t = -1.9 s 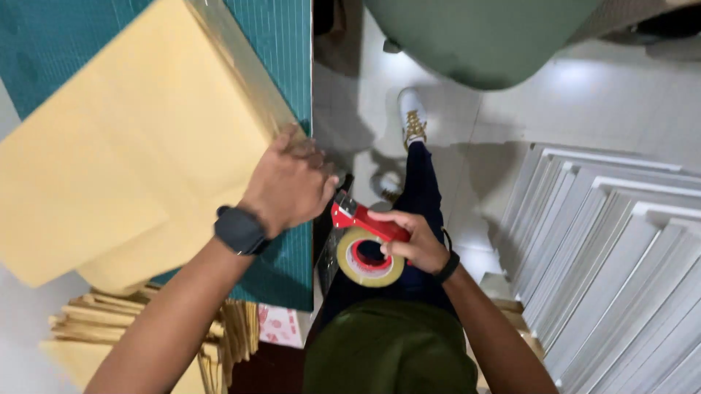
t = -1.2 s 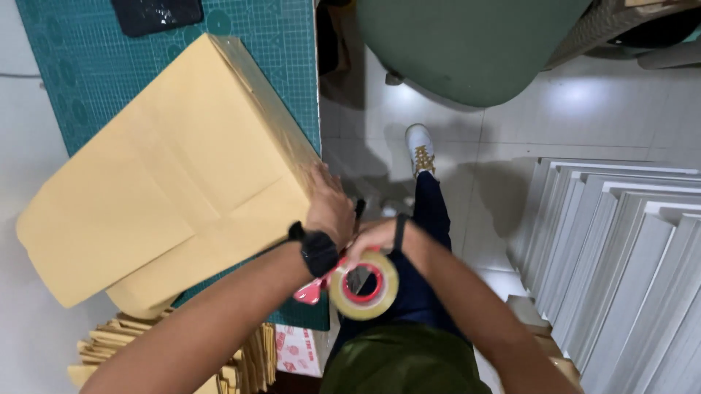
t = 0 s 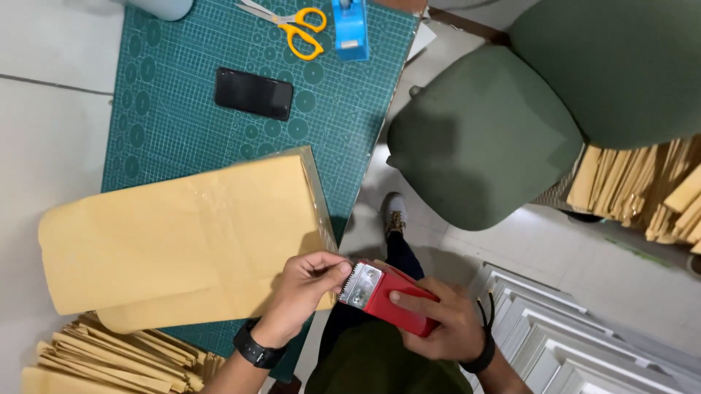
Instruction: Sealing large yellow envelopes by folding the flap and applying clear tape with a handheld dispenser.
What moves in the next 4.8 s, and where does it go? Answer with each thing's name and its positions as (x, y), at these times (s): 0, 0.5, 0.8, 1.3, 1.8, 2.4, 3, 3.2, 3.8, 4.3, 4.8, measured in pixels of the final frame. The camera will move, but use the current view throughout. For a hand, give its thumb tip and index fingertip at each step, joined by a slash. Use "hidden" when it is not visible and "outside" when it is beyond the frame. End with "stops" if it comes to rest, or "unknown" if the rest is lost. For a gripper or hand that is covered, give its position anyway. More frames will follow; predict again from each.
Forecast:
large yellow envelope parcel: (192, 243) (192, 243) (192, 243) (193, 239) (198, 226) (204, 232) (223, 240) (223, 244) (213, 243) (204, 232) (202, 237)
red handheld tape dispenser: (387, 297) (396, 246) (363, 210) (364, 219) (347, 235) (359, 274) (348, 305) (347, 325) (361, 325) (350, 230) (355, 266)
left hand: (347, 268)/(354, 267) (313, 131)/(315, 138) (271, 133)/(274, 132) (272, 152)/(262, 152) (311, 156)/(322, 155) (334, 224)/(326, 223) (345, 287)/(331, 283) (343, 285)/(330, 279) (342, 311)/(348, 295) (328, 313)/(334, 296) (322, 304)/(331, 298)
right hand: (399, 324)/(393, 294) (408, 231)/(403, 195) (387, 173)/(375, 151) (377, 182)/(363, 161) (359, 214)/(349, 188) (374, 286)/(363, 256) (372, 341)/(365, 310) (372, 362)/(363, 330) (386, 341)/(366, 318) (371, 239)/(380, 215) (377, 258)/(387, 237)

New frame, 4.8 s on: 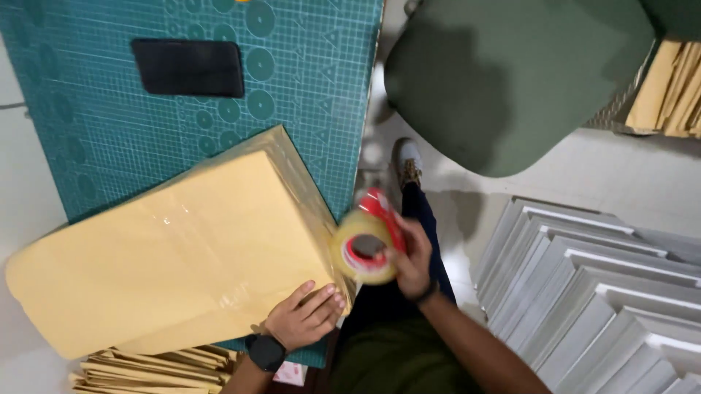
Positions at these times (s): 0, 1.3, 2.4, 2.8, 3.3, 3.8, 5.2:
large yellow envelope parcel: (186, 254) (165, 306) (171, 302) (217, 324) (181, 300) (130, 295) (151, 309)
red handheld tape dispenser: (369, 238) (316, 197) (32, 283) stops
left hand: (335, 311)/(343, 304) (296, 312)/(297, 306) (102, 203)/(139, 214) (149, 297)/(175, 301) (207, 342)/(220, 317) (150, 331)/(160, 303) (156, 314)/(154, 300)
right hand: (389, 250)/(397, 219) (300, 282)/(275, 261) (361, 270)/(333, 250) (295, 189)/(262, 193) (181, 191)/(177, 156) (149, 166)/(151, 153) (203, 209)/(235, 177)

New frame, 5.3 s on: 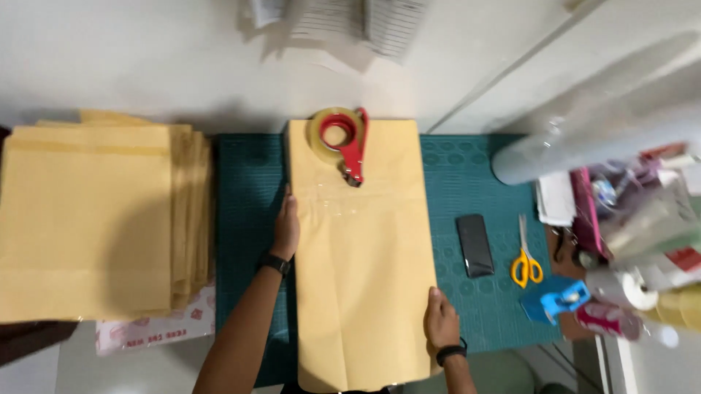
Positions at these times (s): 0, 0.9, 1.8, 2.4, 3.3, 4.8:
large yellow envelope parcel: (361, 254) (364, 243) (350, 210) (358, 221) (380, 232) (376, 234)
left hand: (290, 197)/(288, 186) (398, 345)/(416, 312) (371, 327)/(404, 318) (375, 322)/(404, 320) (398, 321)/(421, 310) (397, 327)/(416, 321)
right hand: (436, 291)/(429, 289) (424, 346)/(413, 346) (409, 313)/(393, 318) (414, 315)/(396, 321) (402, 324)/(416, 310) (385, 312)/(406, 304)

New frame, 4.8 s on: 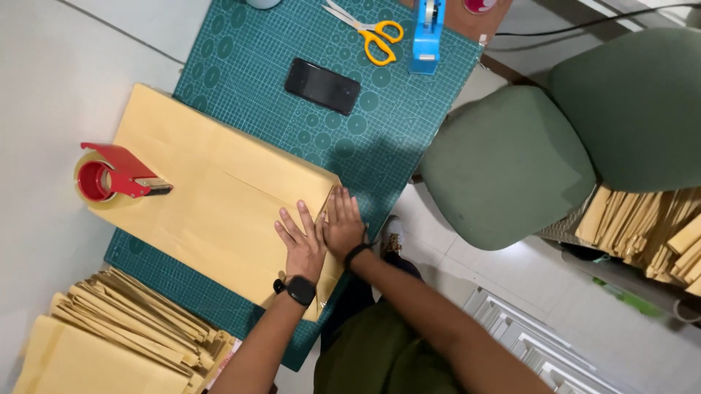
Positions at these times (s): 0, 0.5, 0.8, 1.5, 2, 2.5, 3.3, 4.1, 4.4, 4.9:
left hand: (320, 227)/(324, 207) (319, 228)/(324, 208) (324, 227)/(323, 207) (317, 250)/(321, 230) (315, 253)/(317, 232) (318, 260)/(329, 229) (309, 258)/(328, 238) (316, 251)/(322, 235) (318, 249)/(326, 236) (316, 251)/(326, 239)
right hand: (323, 217)/(330, 194) (325, 220)/(330, 195) (328, 232)/(329, 201) (348, 256)/(356, 234) (306, 302)/(301, 290) (309, 271)/(318, 275) (304, 289)/(301, 279) (343, 285)/(329, 274) (344, 277)/(337, 271) (333, 273)/(334, 268)

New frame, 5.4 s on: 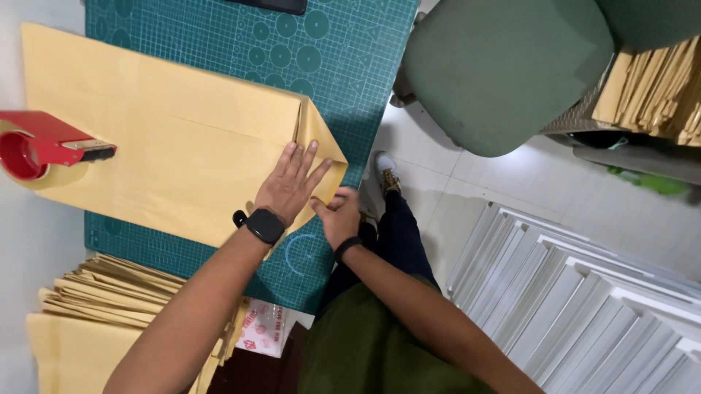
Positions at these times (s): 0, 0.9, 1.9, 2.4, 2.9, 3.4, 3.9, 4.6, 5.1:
large yellow envelope parcel: (181, 137) (167, 148) (164, 142) (162, 141) (164, 144) (170, 152) (199, 150) (149, 142) (147, 131)
red handheld tape dispenser: (44, 148) (44, 148) (44, 148) (44, 148) (44, 148) (44, 148) (45, 156) (336, 45) (359, 113)
left hand: (301, 200)/(328, 161) (308, 218)/(342, 167) (298, 153)/(297, 155) (288, 158)/(288, 165) (291, 185)/(291, 174) (302, 184)/(296, 179) (308, 192)/(318, 164) (291, 187)/(289, 172) (291, 185)/(299, 169)
right hand: (308, 200)/(334, 193) (298, 211)/(299, 216) (270, 225)/(268, 233) (270, 225)/(272, 217) (275, 230)/(274, 224) (268, 145)/(253, 148) (32, 129)/(33, 145) (343, 71)/outside (356, 110)/(334, 85)

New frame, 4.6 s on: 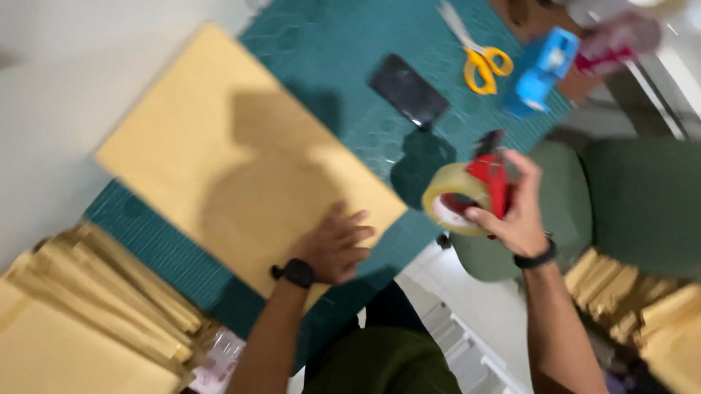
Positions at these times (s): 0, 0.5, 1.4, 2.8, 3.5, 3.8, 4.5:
large yellow envelope parcel: (250, 164) (259, 159) (254, 159) (282, 223) (278, 216) (274, 213) (286, 217)
red handheld tape dispenser: (471, 192) (429, 221) (417, 235) (324, 315) (288, 355) (276, 356) (292, 344)
left hand: (355, 262)/(365, 252) (357, 260)/(372, 251) (360, 258)/(373, 247) (360, 275)/(365, 254) (349, 259)/(347, 255) stops
right hand: (469, 214)/(504, 151) (431, 221)/(418, 189) (422, 235)/(414, 201) (328, 316)/(338, 283) (292, 357)/(301, 322) (278, 358)/(285, 323) (298, 333)/(288, 306)

